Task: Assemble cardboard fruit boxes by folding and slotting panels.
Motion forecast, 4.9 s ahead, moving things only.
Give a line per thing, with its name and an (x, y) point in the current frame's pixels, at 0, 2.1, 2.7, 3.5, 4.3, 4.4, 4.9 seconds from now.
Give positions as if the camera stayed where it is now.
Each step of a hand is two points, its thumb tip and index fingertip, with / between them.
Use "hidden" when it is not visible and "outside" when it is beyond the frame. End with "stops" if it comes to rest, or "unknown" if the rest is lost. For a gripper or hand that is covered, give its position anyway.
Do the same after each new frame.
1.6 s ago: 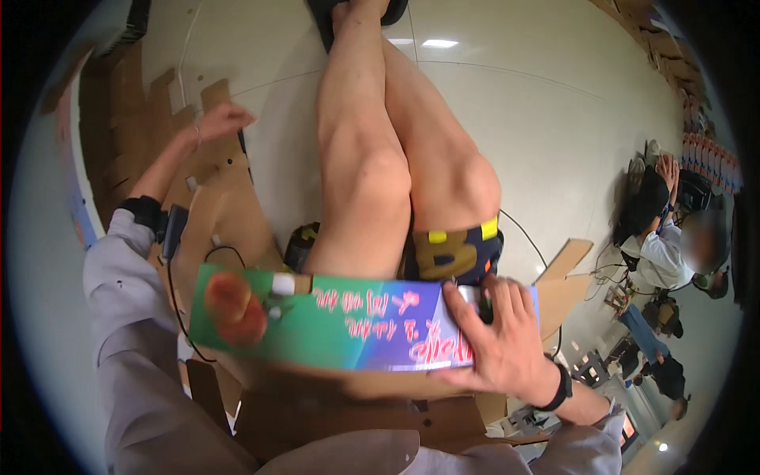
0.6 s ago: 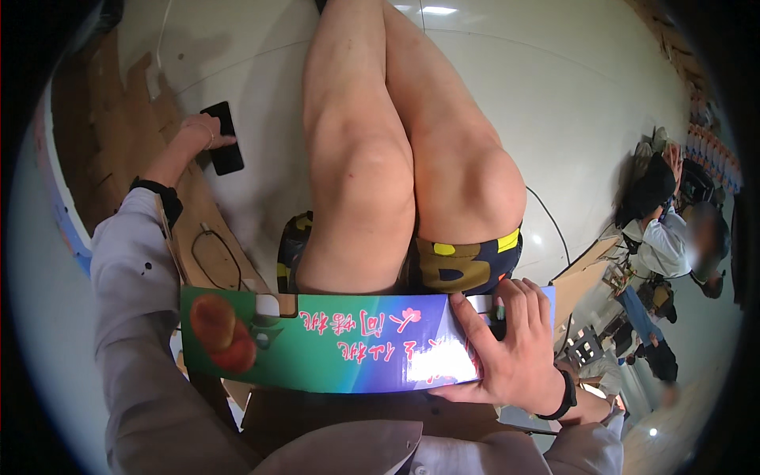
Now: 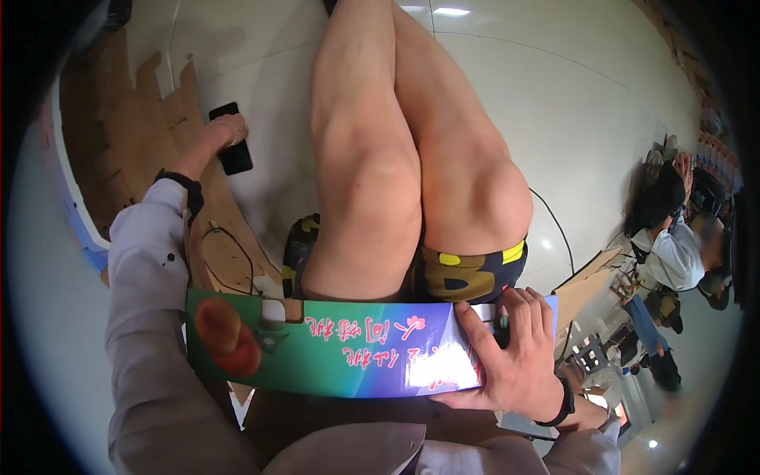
printed cardboard fruit box blank: (362, 386) (359, 401) (388, 390) (382, 371) (379, 360) (375, 358) (368, 303)
left hand: (242, 128)/(234, 133) (224, 151)/(228, 136) (213, 159)/(209, 145) (339, 339)/(344, 284) (369, 327)/(389, 307) (367, 306)/(385, 275) (393, 196)/(390, 139)
right hand: (433, 390)/(460, 308) (410, 400)/(435, 320) (405, 361)/(441, 298) (441, 331)/(453, 282) (530, 194)/(566, 172) (509, 231)/(539, 219) (457, 325)/(461, 300)

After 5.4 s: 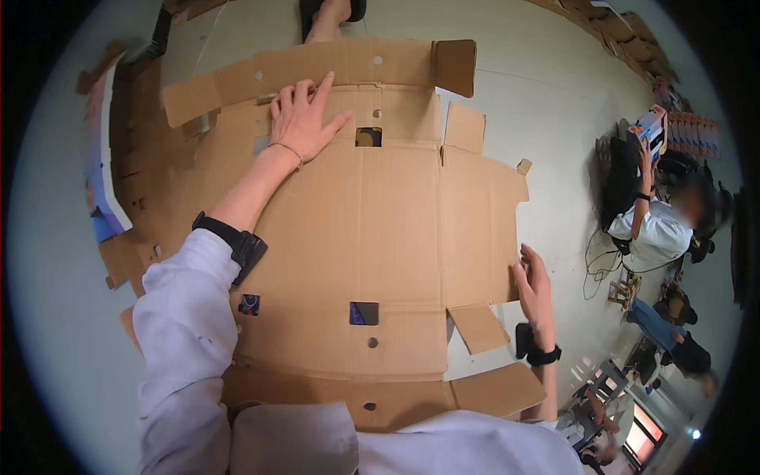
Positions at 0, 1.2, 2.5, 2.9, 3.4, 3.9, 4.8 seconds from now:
printed cardboard fruit box blank: (327, 223) (309, 212) (328, 163) (339, 148) (333, 134) (282, 125) (609, 84)
left hand: (343, 116)/(329, 75) (166, 309)/(163, 289) (129, 241)/(134, 228) (119, 231)/(139, 210) (153, 228)/(163, 217) (164, 246)/(160, 206) (175, 93)/(198, 80)
right hand: (514, 269)/(519, 247) (499, 278)/(506, 249) (584, 225)/(561, 183) (615, 214)/(572, 167) (489, 173)/(488, 160) (503, 154)/(505, 145) (617, 172)/(611, 166)

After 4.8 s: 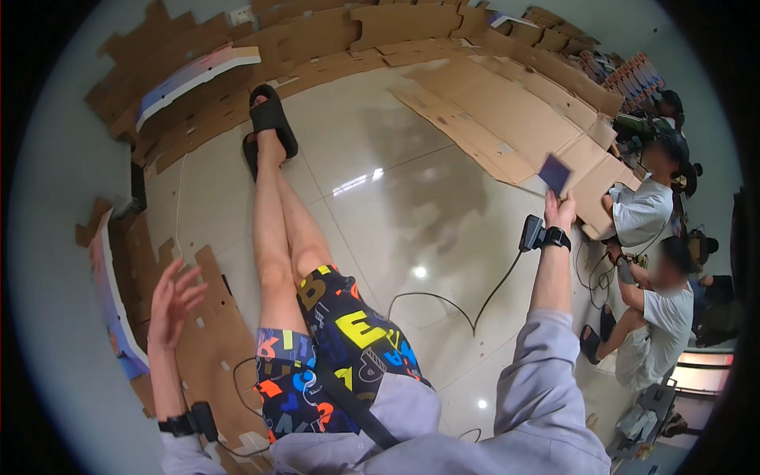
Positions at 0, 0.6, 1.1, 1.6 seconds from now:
printed cardboard fruit box blank: (517, 125) (530, 165) stops
left hand: (168, 279)/(181, 259) (162, 374)/(166, 362) (152, 381)/(153, 365) (162, 393)/(162, 374)
right hand: (570, 191)/(562, 188) (490, 216)/(489, 215) (497, 236)/(491, 233) (494, 235)/(487, 232)

